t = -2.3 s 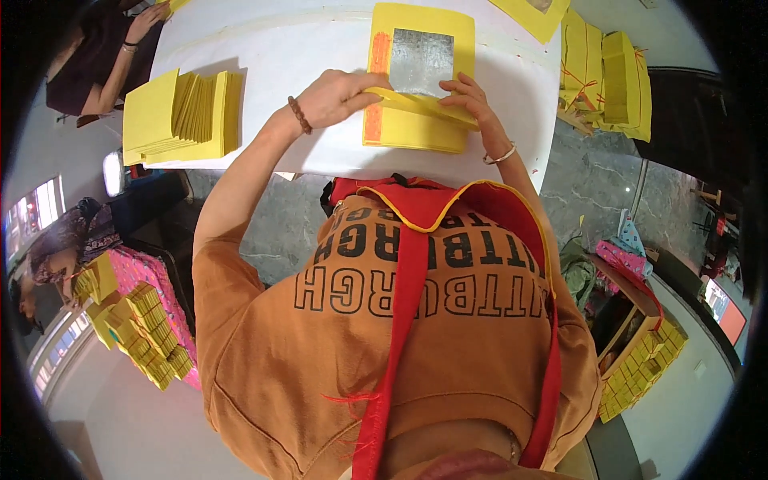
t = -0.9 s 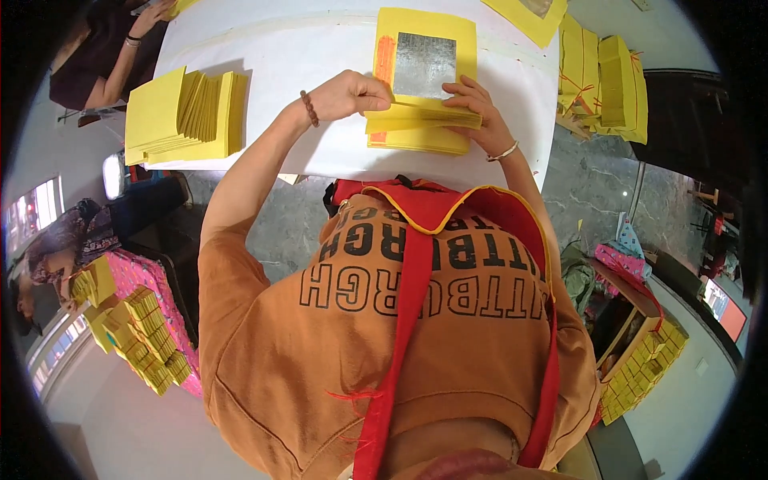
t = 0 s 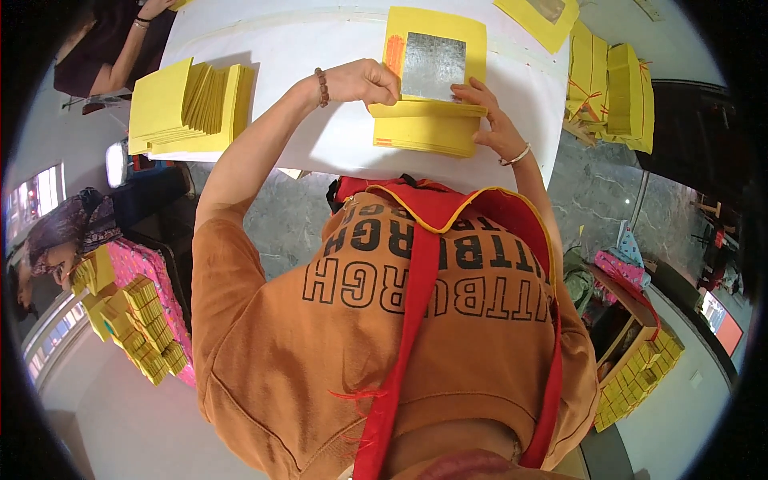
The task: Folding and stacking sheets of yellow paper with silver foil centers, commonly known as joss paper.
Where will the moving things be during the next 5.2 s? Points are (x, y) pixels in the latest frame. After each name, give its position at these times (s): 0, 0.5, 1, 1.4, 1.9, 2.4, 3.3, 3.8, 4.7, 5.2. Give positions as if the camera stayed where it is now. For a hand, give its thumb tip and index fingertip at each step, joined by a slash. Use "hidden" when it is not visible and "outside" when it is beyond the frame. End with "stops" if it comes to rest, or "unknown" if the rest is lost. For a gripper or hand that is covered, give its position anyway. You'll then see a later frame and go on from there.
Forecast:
yellow joss paper bunch with silver foil: (433, 77) (433, 77) (436, 77) (428, 111) (433, 79) (433, 78) (429, 77) (426, 77) (431, 86) (427, 78)
left hand: (393, 101)/(389, 106) (391, 103)/(390, 106) (379, 95)/(412, 83) (383, 127)/(401, 116) (394, 76)/(391, 85) (394, 76)/(384, 88) (448, 120)/(455, 80) (411, 77)/(419, 49) (432, 120)/(442, 76) (425, 111)/(441, 80)
right hand: (465, 143)/(456, 92) (463, 132)/(454, 100) (465, 119)/(455, 102) (460, 147)/(447, 128) (463, 93)/(474, 72) (466, 89)/(471, 74) (458, 91)/(467, 78) (407, 109)/(414, 79) (440, 109)/(451, 77) (455, 108)/(459, 83)

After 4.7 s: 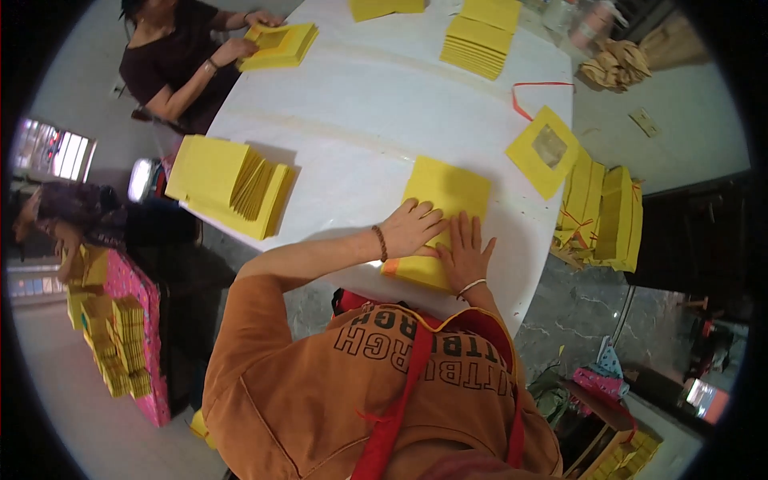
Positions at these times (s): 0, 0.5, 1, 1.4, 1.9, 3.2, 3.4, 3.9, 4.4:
yellow joss paper bunch with silver foil: (437, 228) (435, 220) (453, 181) (435, 119) (439, 121) hidden hidden (436, 137) (436, 137)
left hand: (432, 257)/(447, 220) (427, 248)/(445, 223) (417, 196)/(443, 169) (430, 132)/(443, 115) (445, 141)/(448, 119) (387, 267)/(404, 250) (390, 248)/(403, 237) (401, 222)/(412, 217) (400, 226)/(407, 224)
right hand: (440, 246)/(455, 219) (453, 248)/(461, 225) (487, 248)/(489, 232) unknown

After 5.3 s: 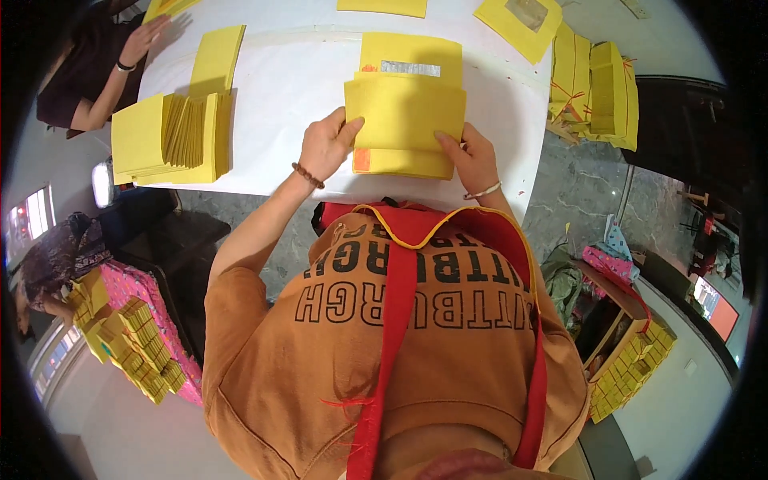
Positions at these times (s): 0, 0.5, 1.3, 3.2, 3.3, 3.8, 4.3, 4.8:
yellow joss paper bunch with silver foil: (404, 114) (404, 110) (406, 107) (411, 85) (425, 45) outside outside outside
left hand: (360, 118)/(354, 128) (364, 107)/(357, 121) (361, 99)/(344, 90) (386, 112)/(409, 83) (374, 82)/(399, 48) (375, 9)/outside (375, 14)/outside (376, 26)/(376, 0)
right hand: (441, 139)/(444, 132) (443, 125)/(449, 106) (442, 123)/(448, 106) (492, 124)/(487, 102) (499, 127)/(494, 108) (482, 131)/(475, 118) (477, 134)/(467, 120) (455, 133)/(451, 121)

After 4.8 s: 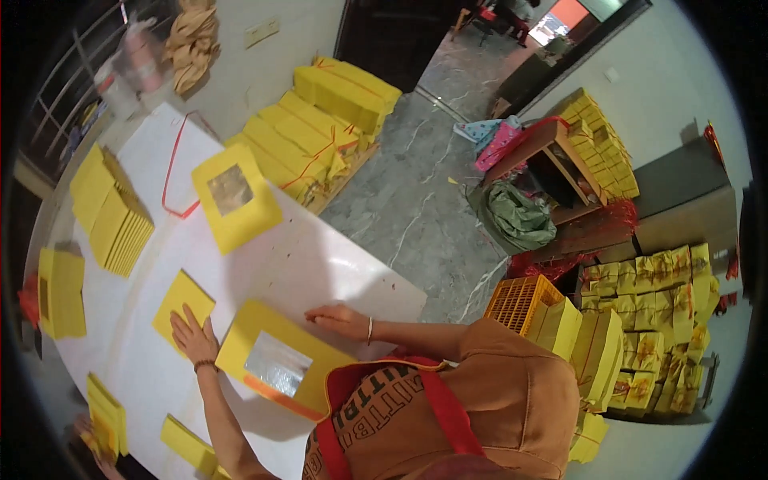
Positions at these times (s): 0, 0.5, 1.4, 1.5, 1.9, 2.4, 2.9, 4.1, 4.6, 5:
left hand: (205, 321)/(182, 306) (201, 312)/(178, 295) (313, 408)/(296, 395) (317, 410)/(299, 396) (315, 411)/(301, 398) (309, 407)/(299, 397) (277, 401)/(274, 387) (295, 399)/(295, 396) (295, 396)/(297, 398) (302, 414)/(276, 386)
right hand: (318, 320)/(307, 314) (307, 314)/(299, 309) (316, 353)/(302, 349) (316, 353)/(302, 349) (314, 348)/(302, 346) (312, 347)/(301, 345) (316, 340)/(299, 337) (319, 339)/(304, 340) (324, 346)/(303, 343) (315, 335)/(302, 338)

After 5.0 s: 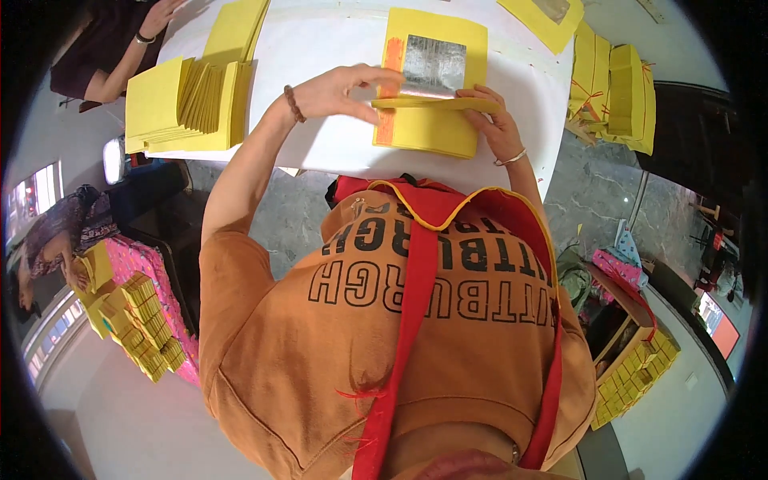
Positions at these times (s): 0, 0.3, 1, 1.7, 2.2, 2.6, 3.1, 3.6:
yellow joss paper bunch with silver foil: (434, 76) (433, 80) (430, 85) (426, 86) stops
left hand: (380, 121)/(400, 83) (381, 102)/(404, 78) (386, 90)/(380, 100) (385, 84)/(382, 93) (448, 105)/(458, 72) (433, 111)/(448, 79) (424, 76)/(423, 44) (425, 120)/(442, 85)
right hand: (468, 114)/(459, 101) (469, 120)/(461, 104) (458, 113)/(463, 102) (460, 103)/(469, 89) (461, 101)/(470, 85) (420, 105)/(434, 68) (407, 106)/(418, 69) (476, 70)/(477, 51)

